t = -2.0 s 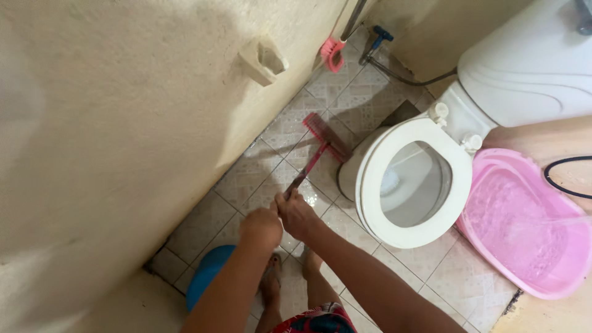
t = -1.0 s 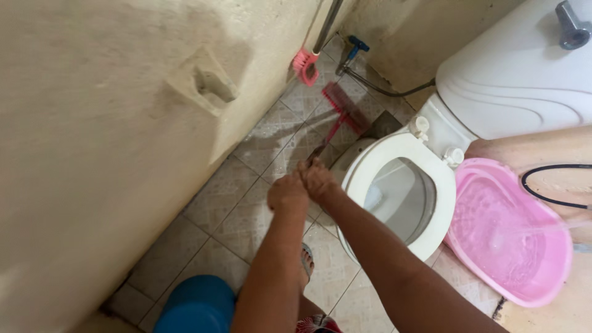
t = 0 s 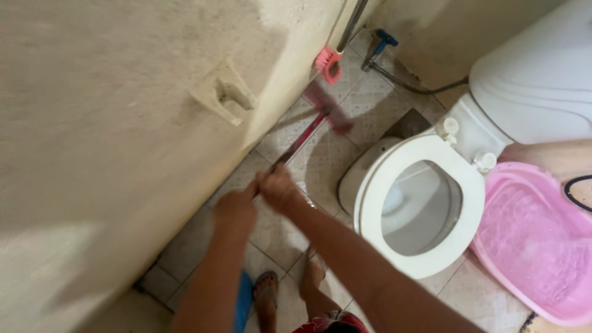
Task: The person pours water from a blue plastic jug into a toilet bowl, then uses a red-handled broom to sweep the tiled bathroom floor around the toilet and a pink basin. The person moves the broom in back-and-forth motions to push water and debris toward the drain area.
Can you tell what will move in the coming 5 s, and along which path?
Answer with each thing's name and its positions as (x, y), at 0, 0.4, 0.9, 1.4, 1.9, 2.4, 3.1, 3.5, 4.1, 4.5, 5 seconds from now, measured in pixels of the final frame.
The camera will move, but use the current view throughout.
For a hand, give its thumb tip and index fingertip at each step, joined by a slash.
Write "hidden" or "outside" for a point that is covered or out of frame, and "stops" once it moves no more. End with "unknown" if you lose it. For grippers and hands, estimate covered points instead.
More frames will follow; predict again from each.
red-handled floor scrub broom: (300, 141) (300, 143) (327, 167) (363, 119) (326, 144) (291, 163) (289, 191) (315, 156) (329, 169) (309, 199) (315, 192)
left hand: (249, 197)/(257, 179) (263, 187)/(268, 177) (286, 224)/(288, 209) (331, 175)/(327, 164) (295, 195)/(292, 187) (240, 240)/(248, 212) (228, 272)/(238, 242) (282, 224)/(282, 196) (291, 238)/(293, 211) (264, 283)/(267, 249) (282, 282)/(281, 237)
right hand: (264, 187)/(269, 182) (270, 182)/(268, 181) (297, 221)/(290, 206) (339, 164)/(337, 145) (303, 192)/(297, 174) (259, 220)/(257, 207) (247, 249)/(249, 238) (293, 204)/(288, 194) (302, 216)/(294, 203) (277, 254)/(273, 238) (290, 246)/(286, 227)

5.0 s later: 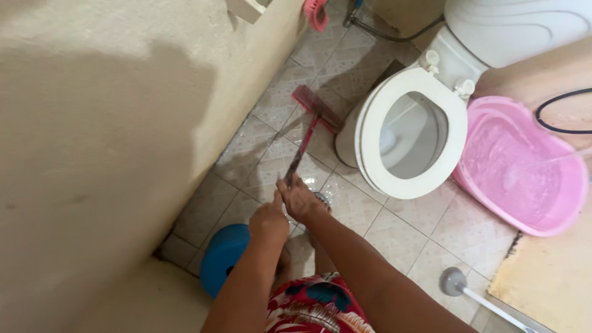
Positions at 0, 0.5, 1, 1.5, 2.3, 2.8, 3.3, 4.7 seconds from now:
red-handled floor scrub broom: (303, 145) (318, 200) (324, 207) (341, 199) (325, 203) (327, 205) (324, 186) (317, 193)
left hand: (282, 224)/(277, 188) (294, 266)/(290, 243) (331, 261)/(320, 248) (345, 237)/(342, 222) (349, 250)/(353, 233) (340, 243)/(340, 226) (329, 229)/(329, 205) (328, 238)/(327, 211)
right hand: (288, 198)/(282, 183) (295, 262)/(292, 236) (321, 256)/(316, 238) (369, 247)/(364, 225) (344, 273)/(347, 257) (339, 264)/(344, 232) (337, 247)/(342, 212) (389, 223)/(366, 204)

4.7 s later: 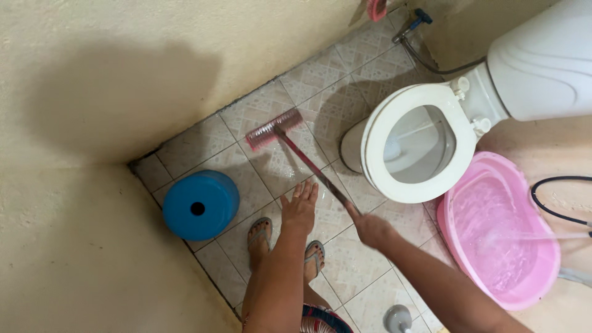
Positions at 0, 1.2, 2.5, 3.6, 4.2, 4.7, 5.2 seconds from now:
red-handled floor scrub broom: (312, 166) (286, 173) (295, 141) (343, 212) (363, 255) (377, 268) (412, 255)
left hand: (304, 206)/(316, 182) (315, 211)/(322, 187) (326, 178)/(323, 169) (378, 264)/(376, 248) (376, 323)/(389, 295) outside/(395, 313) (405, 311)/(412, 292)
right hand: (364, 225)/(352, 199) (339, 222)/(325, 196) (330, 199)/(328, 190) (392, 289)/(385, 256) outside/(399, 308) outside outside/(426, 315)

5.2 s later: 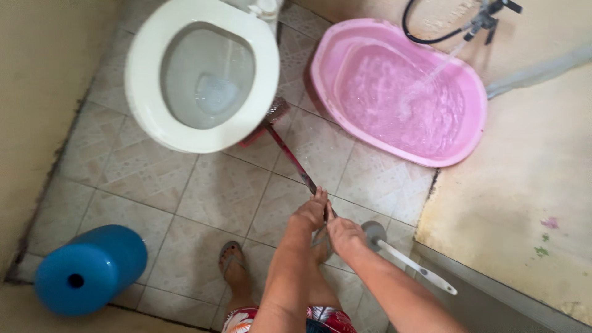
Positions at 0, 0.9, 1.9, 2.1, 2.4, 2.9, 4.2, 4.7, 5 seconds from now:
red-handled floor scrub broom: (294, 161) (318, 181) (325, 57) (320, 62) (318, 35) (324, 54) (305, 3) (310, 21) (294, 22)
left hand: (323, 212)/(324, 191) (332, 229)/(335, 208) (306, 127)/(326, 97) (307, 122)/(328, 101) (304, 106)/(324, 98) (325, 114)/(339, 107) (320, 54)/(326, 46) (330, 83)/(338, 71) (301, 63)/(311, 55)
right hand: (337, 232)/(330, 205) (347, 254)/(347, 220) (332, 121)/(331, 101) (334, 120)/(336, 103) (342, 80)/(343, 74) (352, 106)/(348, 103) (343, 46)/(338, 38) (364, 74)/(355, 59) (324, 64)/(323, 72)

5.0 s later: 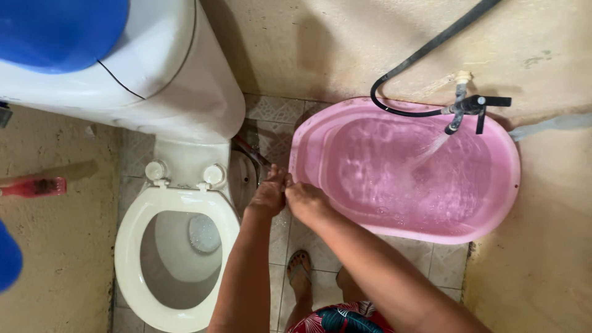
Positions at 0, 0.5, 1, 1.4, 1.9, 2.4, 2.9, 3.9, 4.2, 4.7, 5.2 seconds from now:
red-handled floor scrub broom: (255, 155) (294, 191) (282, 178) (266, 149) (278, 161) (309, 224) (309, 236) (343, 256) (313, 245) (345, 262) (356, 283)
left hand: (275, 189)/(285, 170) (310, 255)/(317, 231) (291, 238)/(300, 224) (268, 215)/(287, 187) (283, 221)/(294, 197) (325, 296)/(334, 270) (324, 284)/(334, 262) (385, 299)/(395, 272) (351, 272)/(356, 248) (399, 300)/(399, 273) outside/(417, 302)
right hand: (294, 194)/(298, 194) (326, 282)/(327, 246) (295, 277)/(301, 241) (276, 234)/(279, 214) (281, 243)/(280, 223) (329, 330)/(334, 294) (338, 323)/(338, 290) (424, 330)/(398, 300) (374, 298)/(356, 276) (430, 323)/(408, 302) outside

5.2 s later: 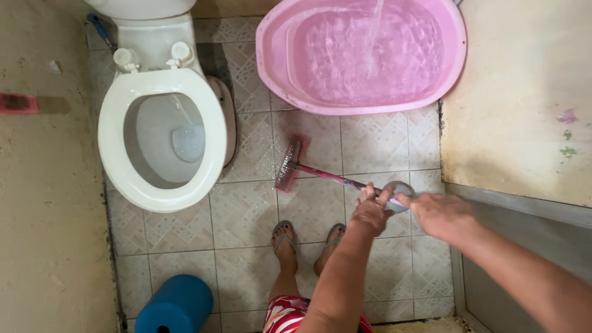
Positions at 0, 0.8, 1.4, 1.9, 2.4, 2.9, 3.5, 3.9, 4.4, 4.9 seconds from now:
red-handled floor scrub broom: (333, 177) (293, 151) (346, 143) (380, 152) (407, 152) (390, 193) (352, 171) (325, 156) (335, 155) (335, 165)
grey plunger with white handle: (399, 196) (399, 196) (399, 196) (519, 157) (517, 153) (502, 133) (289, 139) (288, 141) (285, 135) (285, 140)
left hand: (391, 214)/(391, 187) (325, 201)/(333, 178) (351, 200)/(365, 189) (441, 185)/(457, 181) (448, 185)/(458, 185) (404, 150)/(406, 145) (267, 140)/(267, 142) (262, 154)/(262, 152) (267, 151)/(267, 150) (267, 148)/(264, 149)
right hand: (414, 200)/(398, 200) (349, 218)/(339, 195) (380, 225)/(380, 205) (421, 211)/(425, 203) (426, 206)/(428, 202) (424, 238)/(423, 230) (390, 231)/(385, 204) (361, 208)/(354, 180) (377, 211)/(369, 186) (380, 229)/(368, 198)

